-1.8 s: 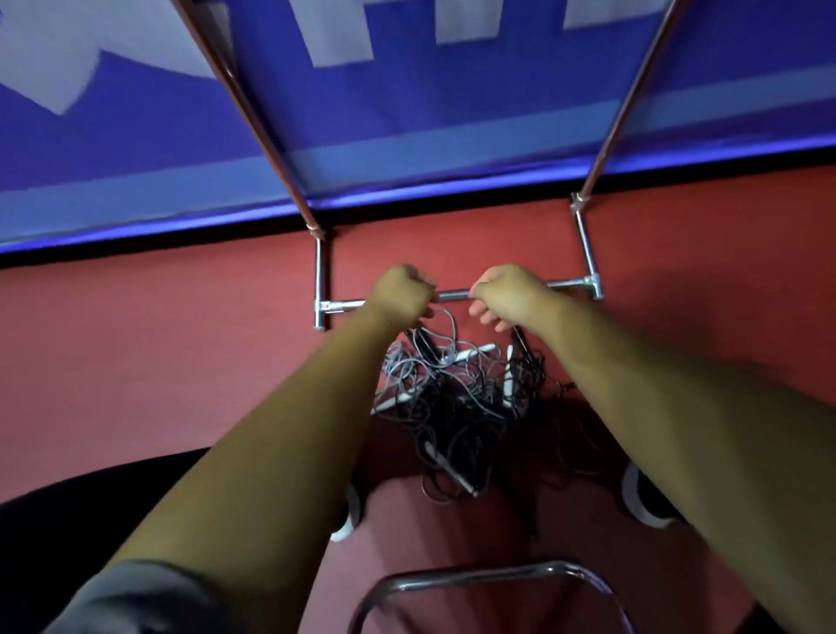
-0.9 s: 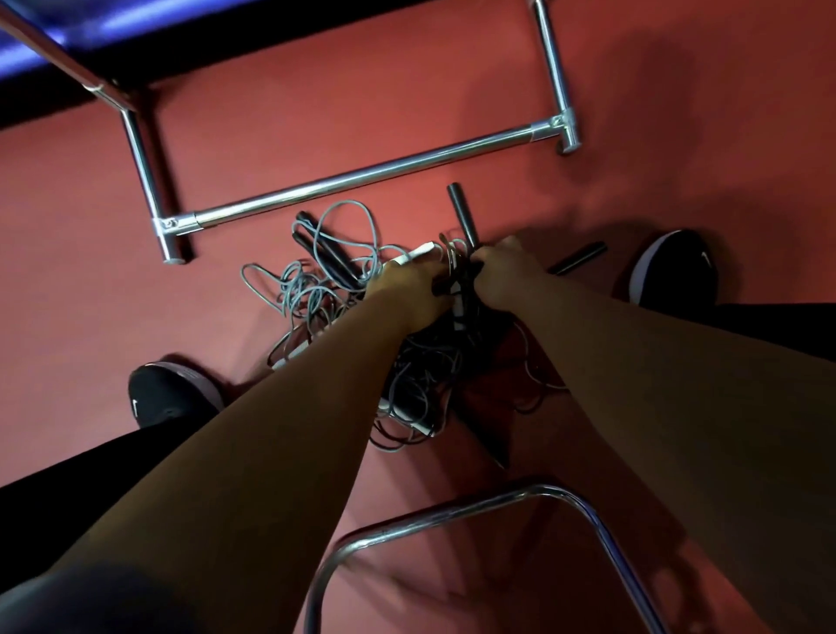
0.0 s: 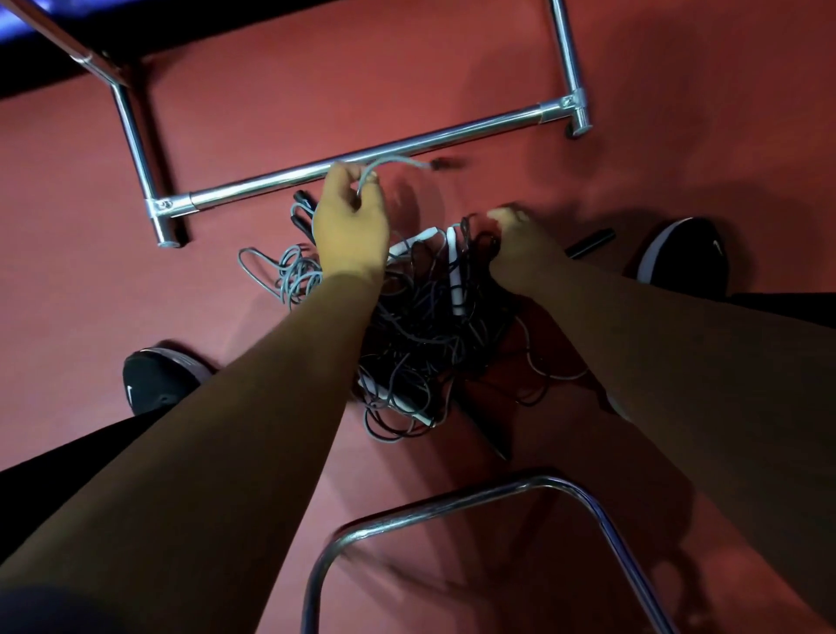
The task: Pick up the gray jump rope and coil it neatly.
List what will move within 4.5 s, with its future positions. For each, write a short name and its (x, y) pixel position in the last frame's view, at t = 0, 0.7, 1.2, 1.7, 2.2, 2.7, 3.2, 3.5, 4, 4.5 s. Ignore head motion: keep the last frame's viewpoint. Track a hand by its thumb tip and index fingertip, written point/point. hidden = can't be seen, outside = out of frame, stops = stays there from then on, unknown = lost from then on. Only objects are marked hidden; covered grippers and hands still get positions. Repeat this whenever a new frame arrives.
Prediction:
gray jump rope with black handles: (385, 170) (422, 70) hidden hidden hidden hidden hidden hidden hidden hidden
left hand: (369, 181)/(370, 192) outside unknown
right hand: (496, 259)/(492, 222) (431, 98)/(385, 106) unknown

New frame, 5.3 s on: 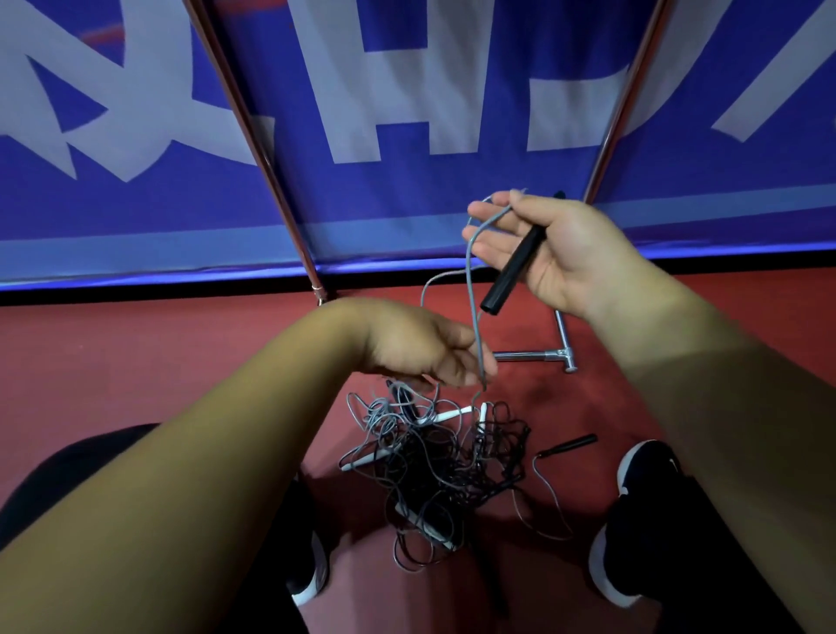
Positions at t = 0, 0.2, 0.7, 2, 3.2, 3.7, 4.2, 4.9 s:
gray jump rope with black handles: (499, 275) (509, 300) (492, 295) (502, 298) (500, 337) (494, 324) (445, 266) (444, 251)
left hand: (461, 382)/(487, 377) (468, 296)/(477, 318) (422, 272)/(449, 267) (449, 309)/(476, 301) (416, 262)/(400, 279) (461, 264)/(452, 276) (414, 219)/(401, 240) (409, 212)/(408, 223)
right hand: (508, 198)/(490, 203) (505, 244)/(478, 235) (479, 234)/(465, 242) (494, 221)/(472, 226) (480, 323)/(474, 324) (455, 318)/(463, 327) (453, 290)/(464, 267) (466, 249)/(471, 252)

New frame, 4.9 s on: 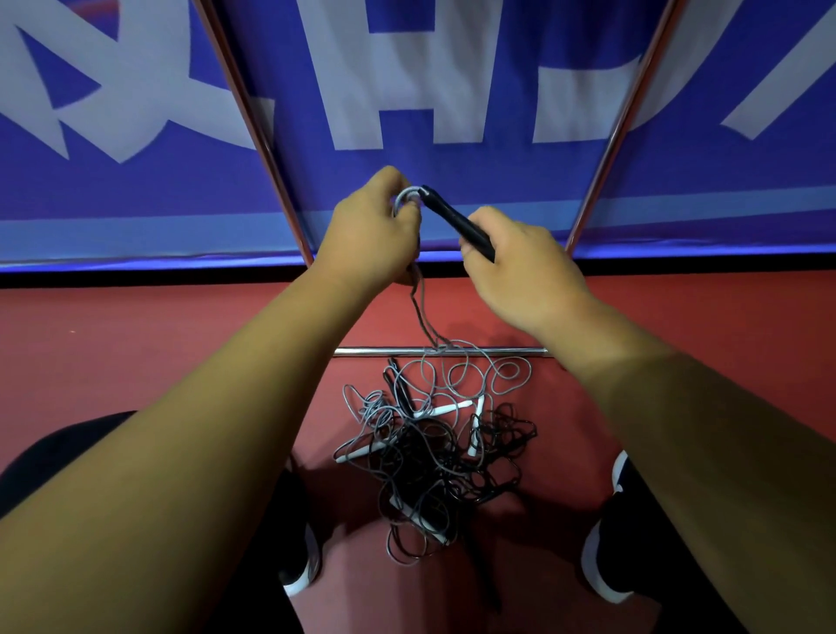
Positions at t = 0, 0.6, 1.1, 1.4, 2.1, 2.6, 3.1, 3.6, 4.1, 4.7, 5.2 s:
gray jump rope with black handles: (447, 242) (446, 232) (462, 216) (474, 217) (533, 177) (543, 181) (538, 185) (544, 187) (454, 286) (485, 328) (483, 234)
left hand: (412, 200)/(410, 211) (416, 193)/(415, 197) (435, 197)/(442, 176) (454, 196)/(447, 187) (485, 284)/(505, 301) (501, 302)/(489, 297) (504, 311)/(505, 333) (454, 294)/(460, 282) (420, 251)/(442, 250) (464, 318)/(492, 313) (449, 283)/(448, 292)
right hand: (470, 240)/(475, 243) (474, 238)/(469, 232) (470, 240)/(464, 233) (429, 235)/(456, 224) (513, 204)/(492, 183) (518, 200)/(497, 184) (492, 182)/(497, 187) (513, 195)/(501, 159) (471, 348)/(433, 331) (504, 365)/(504, 372) (477, 266)/(477, 241)

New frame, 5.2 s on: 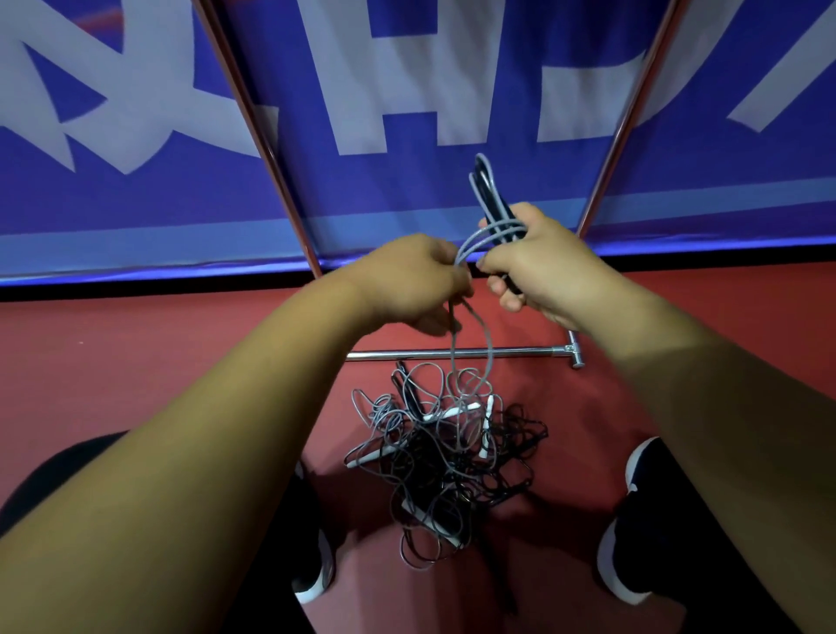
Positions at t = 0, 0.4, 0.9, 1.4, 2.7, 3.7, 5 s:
gray jump rope with black handles: (494, 235) (483, 241) (465, 243) (475, 247) (459, 271) (489, 307) (517, 231)
left hand: (461, 286)/(460, 295) (495, 199)/(469, 267) (470, 207)/(462, 234) (473, 215)/(465, 270) (457, 325)/(453, 348) (464, 317)/(500, 288) (454, 288)/(447, 289)
right hand: (488, 268)/(487, 243) (496, 270)/(495, 261) (463, 283)/(466, 253) (487, 277)/(489, 260) (453, 270)/(480, 283) (507, 339)/(490, 321) (499, 253)/(513, 238)

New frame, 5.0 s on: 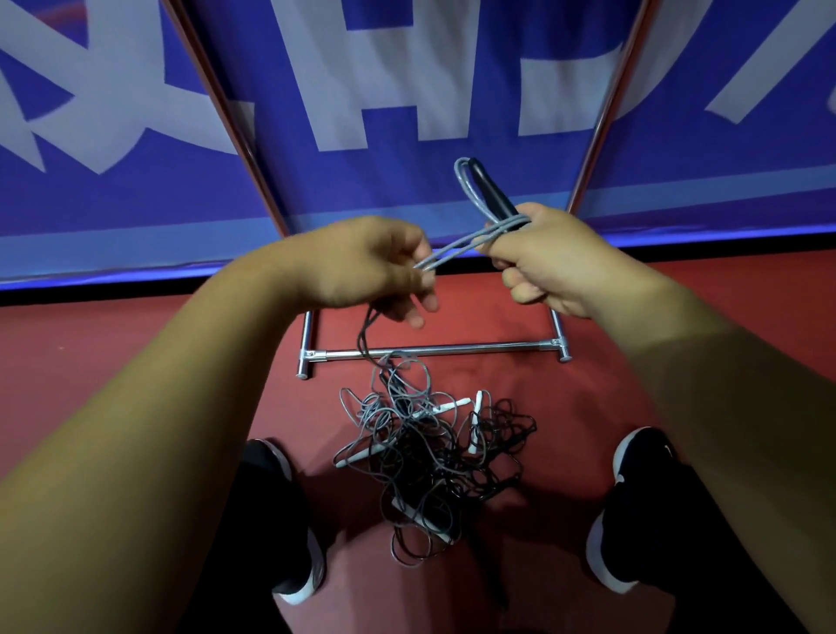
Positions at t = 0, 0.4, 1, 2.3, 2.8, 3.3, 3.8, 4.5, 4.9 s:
gray jump rope with black handles: (494, 225) (470, 237) (467, 233) (457, 349) (467, 282) (475, 226) (460, 235) (440, 282) (448, 349)
left hand: (430, 284)/(424, 285) (467, 229)/(451, 269) (457, 259)/(455, 296) (454, 306)/(478, 298) (437, 304)/(433, 299) (435, 257)/(451, 263) (447, 293)/(430, 311) (414, 289)/(420, 281) (447, 306)/(456, 292)
right hand: (478, 248)/(491, 232) (454, 273)/(466, 263) (457, 224)/(452, 249) (478, 373)/(478, 376) (479, 304)/(479, 302) (458, 255)/(449, 241) (455, 238)/(457, 245) (456, 310)/(447, 352) (468, 375)/(472, 387)

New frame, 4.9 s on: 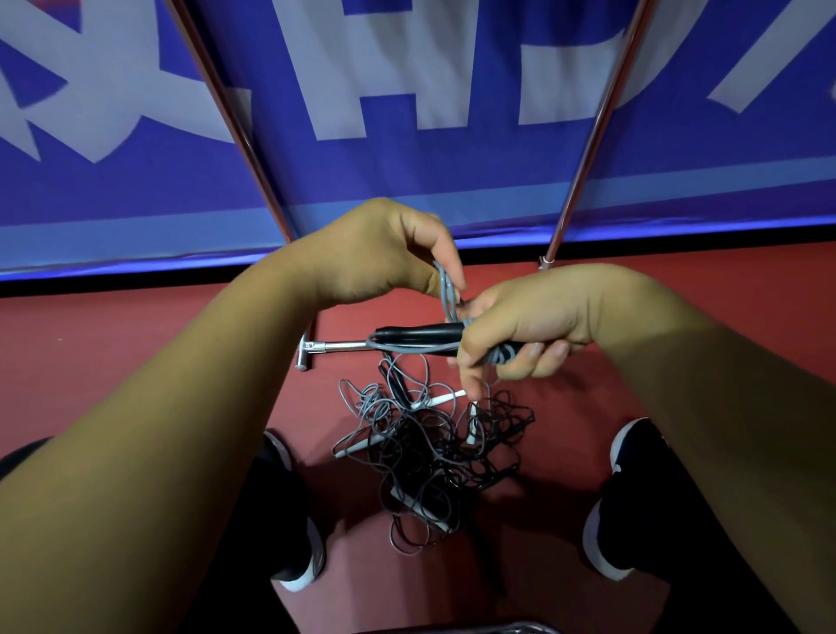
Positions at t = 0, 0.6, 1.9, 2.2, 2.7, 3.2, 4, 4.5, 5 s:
gray jump rope with black handles: (447, 337) (465, 244) (474, 218) (493, 210) (492, 212) (457, 239) (444, 251) (451, 326) (470, 246)
left hand: (446, 294)/(455, 280) (439, 299)/(430, 297) (434, 260)/(423, 262) (444, 207)/(436, 241) (447, 305)/(448, 317) (421, 294)/(416, 305) (423, 269)/(427, 271) (458, 271)/(464, 256) (428, 279)/(439, 267)
right hand: (467, 364)/(470, 375) (471, 265)/(476, 268) (469, 188)/(468, 231) (495, 174)/(479, 217) (483, 179)/(468, 221) (450, 237)/(462, 252) (453, 266)/(455, 297) (460, 340)/(455, 357) (473, 265)/(471, 268)

